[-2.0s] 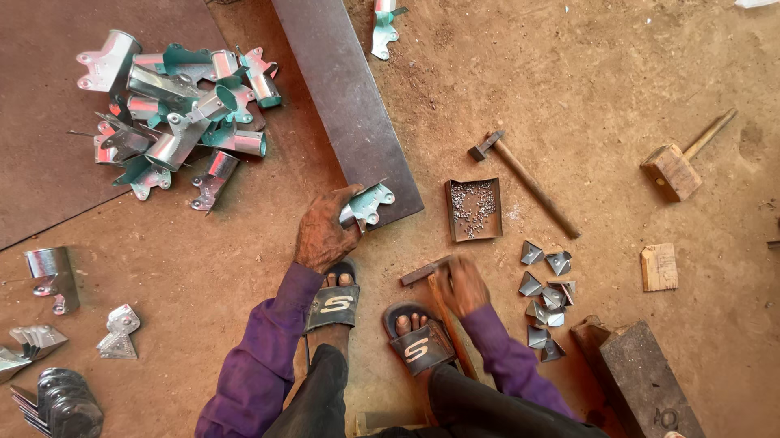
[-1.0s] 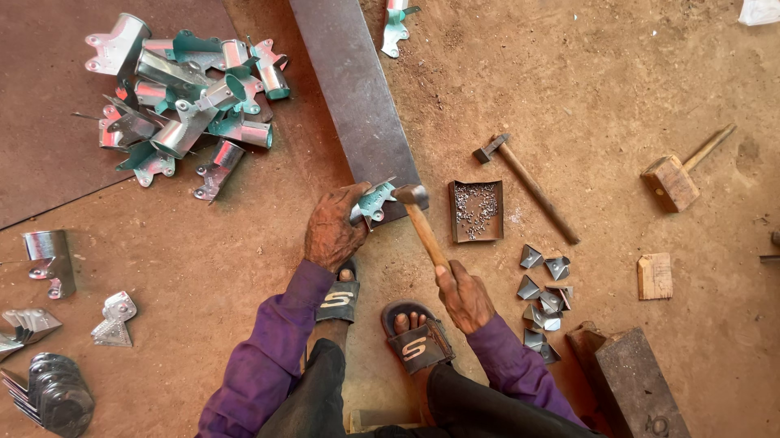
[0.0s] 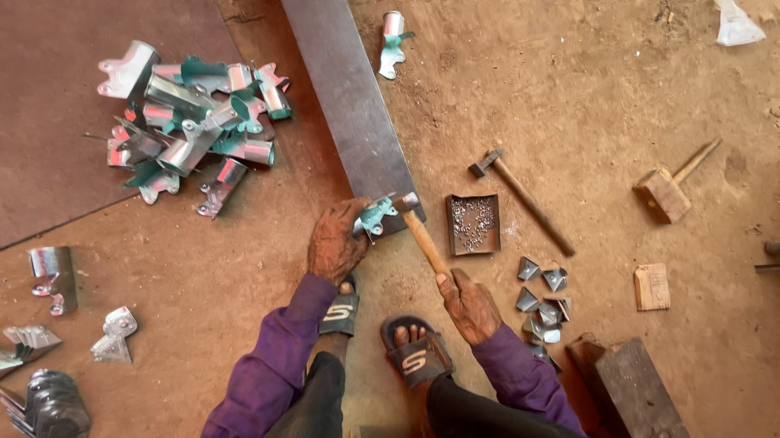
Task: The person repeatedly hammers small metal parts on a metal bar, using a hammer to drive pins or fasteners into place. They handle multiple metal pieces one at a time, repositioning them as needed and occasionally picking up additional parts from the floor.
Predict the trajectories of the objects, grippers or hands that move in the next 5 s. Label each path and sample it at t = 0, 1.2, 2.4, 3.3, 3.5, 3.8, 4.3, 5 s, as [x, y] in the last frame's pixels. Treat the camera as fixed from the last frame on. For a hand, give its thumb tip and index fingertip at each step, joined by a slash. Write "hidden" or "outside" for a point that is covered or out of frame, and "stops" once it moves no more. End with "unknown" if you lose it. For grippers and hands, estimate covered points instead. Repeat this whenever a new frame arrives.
cross-peen hammer with light wooden handle: [424, 241] [448, 303] [449, 308] [449, 308] [449, 308] [449, 308] [449, 308] [441, 255]
silver and teal tubular metal bracket: [375, 215] [365, 205] [349, 195] [360, 202] [355, 199] [352, 195] [364, 197] [370, 198]
left hand: [366, 231]/[366, 199] [367, 222]/[352, 190] [349, 213]/[334, 182] [361, 220]/[349, 188] [358, 218]/[343, 186] [352, 214]/[339, 183] [363, 214]/[350, 181] [371, 217]/[356, 184]
right hand: [437, 271]/[441, 278] [462, 333]/[467, 336] [401, 226]/[406, 224] [419, 236]/[410, 234] [404, 225]/[403, 217] [388, 209]/[389, 201] [440, 283]/[444, 279] [463, 292]/[457, 300]

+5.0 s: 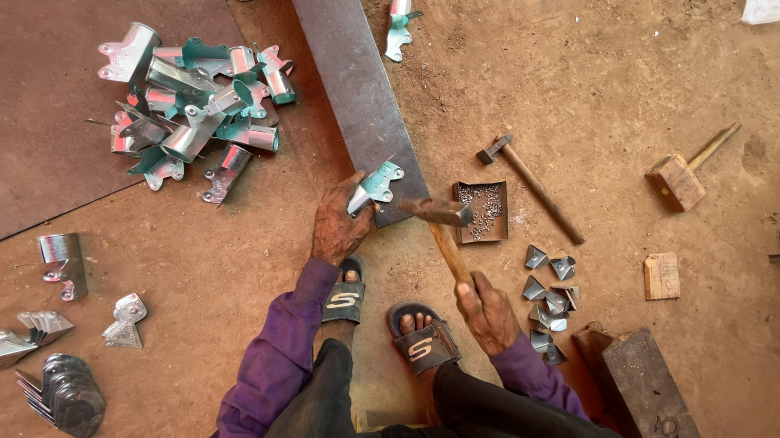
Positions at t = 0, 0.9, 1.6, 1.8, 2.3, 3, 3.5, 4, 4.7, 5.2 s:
cross-peen hammer with light wooden handle: [447, 247] [433, 224] [446, 265] [459, 289] [463, 293] [463, 293] [467, 289] [437, 244] [416, 236] [530, 334]
silver and teal tubular metal bracket: [375, 186] [375, 186] [374, 190] [363, 195] [360, 205] [347, 202] [358, 203] [364, 203] stops
left hand: [376, 206]/[361, 171] [369, 206]/[361, 172] [375, 210]/[363, 175] [369, 207]/[349, 184] [355, 182]/[349, 180] [336, 179]/[335, 175] [346, 177]/[348, 177] [363, 180]/[348, 177] [367, 181]/[351, 182] [372, 179]/[345, 172]
right hand: [469, 285]/[461, 292] [463, 274]/[466, 261] [455, 300]/[459, 302] [471, 322]/[468, 333] [452, 295]/[447, 292] [396, 209]/[397, 201] [475, 326]/[490, 326] [455, 281]/[454, 288] [445, 278]/[452, 275] [478, 309]/[465, 295]

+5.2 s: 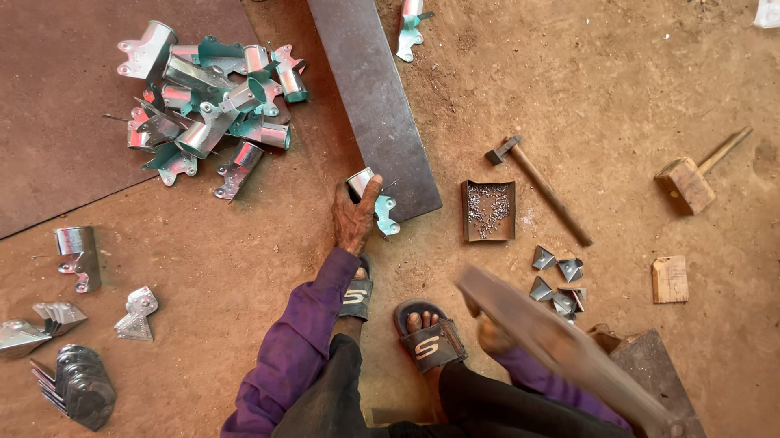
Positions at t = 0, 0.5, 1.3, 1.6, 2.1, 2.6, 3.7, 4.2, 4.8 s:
cross-peen hammer with light wooden handle: [536, 335] [461, 293] [465, 311] [465, 311] [465, 311] [466, 294] [438, 245] [450, 250] [432, 253]
silver and teal tubular metal bracket: [375, 203] [378, 201] [363, 197] [344, 190] [362, 190] stops
left hand: [381, 180]/[353, 173] [374, 178]/[355, 175] [352, 174]/[343, 173] [326, 171]/[328, 171] [347, 169]/[340, 165] [353, 170]/[350, 172] [361, 171]/[343, 173] [363, 173]/[344, 173] [363, 175]/[333, 175]
right hand: [484, 311]/[471, 296] [473, 332]/[480, 338] [443, 272]/[436, 271] [395, 216]/[388, 210] [455, 260]/[451, 276] [477, 338]/[491, 335] [466, 296]/[467, 297] [471, 299]/[474, 290] [454, 297]/[453, 306]

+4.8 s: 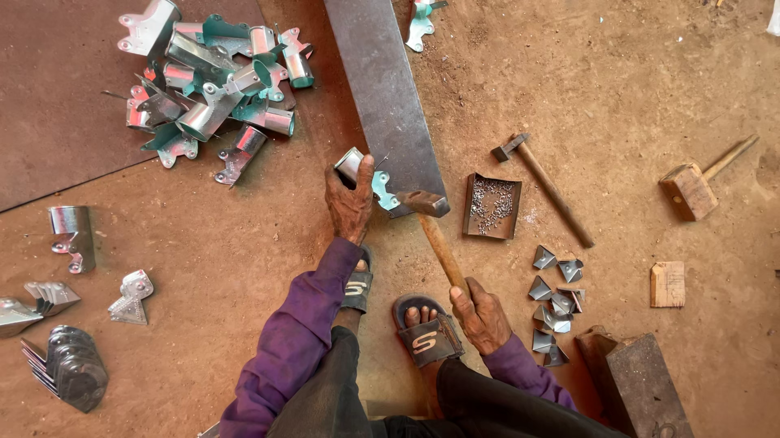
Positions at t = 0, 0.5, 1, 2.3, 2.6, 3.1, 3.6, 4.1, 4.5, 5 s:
cross-peen hammer with light wooden handle: [440, 245] [439, 244] [443, 247] [469, 292] [474, 296] stops
silver and teal tubular metal bracket: [370, 180] [368, 179] [371, 179] [356, 160] [254, 118] stops
silver and teal tubular metal bracket: [422, 19] [422, 19] [422, 19] [422, 19] [422, 19] [451, 13] [433, 48] outside [493, 307] [459, 233]
left hand: [370, 162]/[339, 161] [369, 161]/[345, 164] [371, 160]/[338, 158] [332, 149]/[336, 145] [212, 124]/[248, 109] [335, 265]/[330, 255] [339, 272]/[334, 261] [321, 267]/[317, 256] [433, 308]/[436, 268] [417, 249]/[396, 217]
right hand: [458, 290]/[456, 299] [458, 286]/[461, 282] [459, 283]/[459, 287] [481, 322]/[477, 339] [490, 227]/[495, 222] [433, 39]/[448, 45] [405, 36]/[425, 40] [453, 27]/[453, 21] [466, 268]/[445, 256] [519, 224]/[521, 213]

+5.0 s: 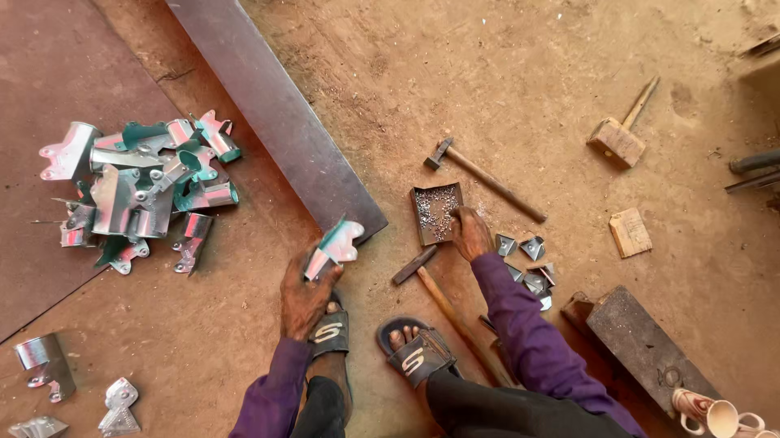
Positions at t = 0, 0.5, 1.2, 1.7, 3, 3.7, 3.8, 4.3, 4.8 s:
cross-peen hammer with light wooden handle: [442, 302] [442, 302] [442, 302] [442, 302] [412, 251] [410, 237] [431, 250] [447, 254] [411, 248]
silver and teal tubular metal bracket: [334, 248] [346, 231] [333, 235] [303, 234] [327, 233] stops
left hand: [339, 272]/[316, 248] [360, 248]/[334, 222] [345, 248]/[329, 223] [321, 250]/[295, 228] [343, 245]/[329, 220] stops
right hand: [454, 220]/[452, 210] [442, 225]/[443, 216] [455, 217]/[458, 216] [369, 224]/[366, 219] [431, 282]/[434, 289] [426, 274]/[433, 276] [443, 294]/[446, 262] [449, 302]/[437, 306] [418, 283]/[432, 279]

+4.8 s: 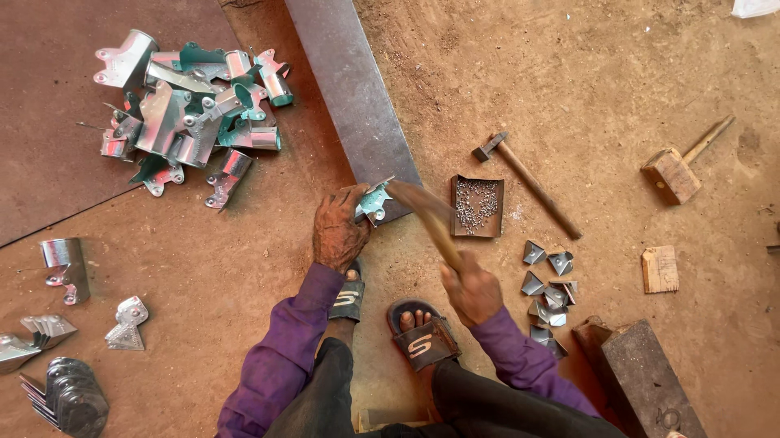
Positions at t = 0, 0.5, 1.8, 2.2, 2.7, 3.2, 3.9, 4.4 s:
cross-peen hammer with light wooden handle: [438, 232] [457, 298] [454, 292] [465, 292] [418, 234] [416, 229] [469, 248] [493, 264]
right hand: [440, 269]/[453, 268] [472, 330]/[479, 333] [446, 279]/[459, 270] [477, 327]/[485, 331] [437, 269]/[447, 271] [439, 268]/[444, 271] [475, 284]/[469, 255] [475, 308]/[464, 316]

